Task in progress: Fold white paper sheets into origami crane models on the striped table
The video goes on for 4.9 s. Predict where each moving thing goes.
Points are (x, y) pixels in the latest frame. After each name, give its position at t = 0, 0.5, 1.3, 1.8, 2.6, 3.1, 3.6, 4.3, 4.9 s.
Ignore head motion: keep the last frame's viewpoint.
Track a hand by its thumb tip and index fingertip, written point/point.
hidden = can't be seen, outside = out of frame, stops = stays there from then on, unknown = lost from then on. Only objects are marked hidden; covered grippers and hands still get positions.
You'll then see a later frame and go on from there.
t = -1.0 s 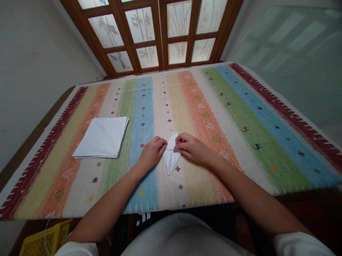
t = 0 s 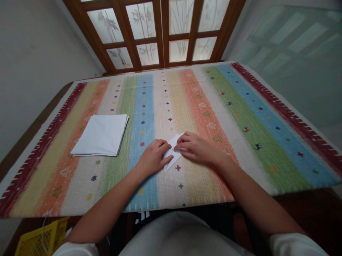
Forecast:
left hand: (172, 156)/(172, 150) (169, 155)/(174, 150) (171, 158)/(169, 160) (169, 157)/(168, 160) (162, 148)/(164, 141) (167, 153)/(169, 150) (169, 154)/(170, 148) (171, 152)/(167, 148) (169, 148)/(167, 147)
right hand: (180, 151)/(175, 153) (179, 155)/(177, 155) (178, 154)/(177, 155) (180, 150)/(176, 153) (175, 147)/(166, 143) (182, 149)/(179, 152) (181, 153)/(178, 136) (177, 148)/(179, 144) (178, 143)/(179, 135)

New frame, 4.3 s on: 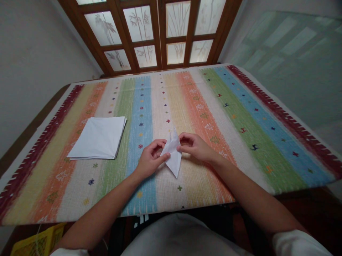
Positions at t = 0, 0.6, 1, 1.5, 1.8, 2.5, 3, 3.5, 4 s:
folded white origami paper: (173, 154) (174, 149) (166, 152) (170, 149) (167, 149) (167, 150) (165, 151) (166, 156) (163, 146)
left hand: (170, 153)/(165, 150) (168, 150)/(165, 149) (162, 147)/(161, 145) (168, 155)/(169, 156) (170, 159)/(167, 160) (164, 161)/(163, 162) (159, 163)/(163, 163) (163, 160)/(162, 153) (164, 158)/(162, 142)
right hand: (175, 150)/(177, 145) (176, 145)/(178, 136) (174, 151)/(168, 145) (173, 159)/(170, 156) (169, 155)/(170, 154) (173, 156)/(171, 156) (171, 163)/(170, 159) (168, 160)/(162, 152) (168, 158)/(159, 144)

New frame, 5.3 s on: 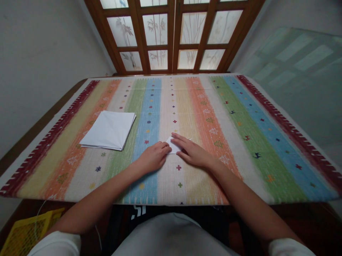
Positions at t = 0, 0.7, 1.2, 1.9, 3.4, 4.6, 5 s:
folded white origami paper: (173, 146) (172, 145) (171, 145) (170, 145) (170, 147) (171, 143) (175, 157)
left hand: (165, 155)/(171, 154) (169, 150)/(166, 153) (168, 150)/(165, 154) (165, 151)/(162, 155) (161, 152)/(164, 155) (169, 153)/(172, 152) (177, 172)/(173, 165)
right hand: (177, 152)/(169, 143) (177, 147)/(177, 149) (175, 146)/(177, 148) (175, 146)/(176, 150) (177, 146)/(170, 143) (176, 150)/(174, 151) (181, 163)/(180, 163)

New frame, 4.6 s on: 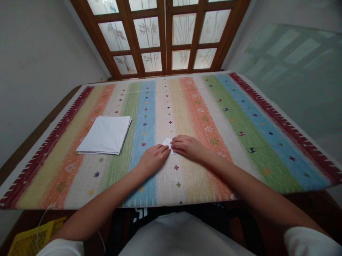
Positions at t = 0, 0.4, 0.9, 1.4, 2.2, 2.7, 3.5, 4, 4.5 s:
folded white origami paper: (168, 144) (173, 157) (173, 150) (171, 149) (171, 149) (170, 147) (169, 147) (168, 147) (165, 148)
left hand: (167, 153)/(170, 152) (175, 172)/(171, 166) (167, 149)/(169, 149) (168, 146)/(168, 149) (169, 146)/(168, 145) (166, 146)/(167, 146) (161, 145)/(164, 144) (157, 147)/(162, 148) (152, 146)/(156, 148)
right hand: (173, 150)/(172, 151) (179, 163)/(178, 163) (176, 151)/(172, 147) (174, 144)/(171, 144) (171, 146)/(170, 143) (171, 142)/(167, 141) (171, 142)/(170, 144) (172, 145)/(171, 147) (172, 147)/(170, 149)

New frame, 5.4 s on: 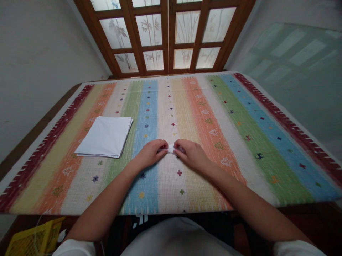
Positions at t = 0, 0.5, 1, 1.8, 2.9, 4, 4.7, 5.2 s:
folded white origami paper: (170, 148) (170, 148) (174, 149) (179, 145) (177, 145) (177, 142) stops
left hand: (166, 151)/(167, 151) (166, 151)/(169, 153) (171, 152)/(173, 151) (176, 152)/(173, 153) (180, 154)/(176, 153) (176, 143)/(175, 142) (171, 143)/(171, 149) (173, 142)/(168, 139)
right hand: (175, 150)/(175, 150) (174, 151)/(173, 154) (175, 151)/(175, 148) (183, 155)/(187, 160) (182, 151)/(180, 151) (180, 141)/(181, 145) (175, 144)/(179, 138) (178, 141)/(182, 140)

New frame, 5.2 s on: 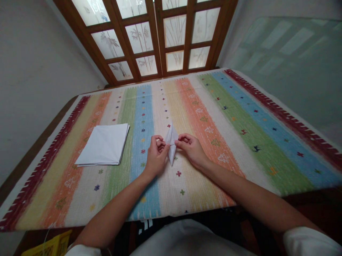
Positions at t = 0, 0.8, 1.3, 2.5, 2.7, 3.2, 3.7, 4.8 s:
left hand: (169, 144)/(165, 141) (171, 146)/(171, 146) (170, 145)/(170, 148) (169, 147)/(166, 145) (168, 146)/(161, 144) (168, 146)/(167, 145) (171, 148)/(169, 142) (170, 146)/(164, 139)
right hand: (174, 143)/(178, 141) (173, 144)/(172, 144) (172, 145)/(172, 145) (175, 146)/(180, 139) (174, 145)/(179, 144) (174, 146)/(178, 141) stops

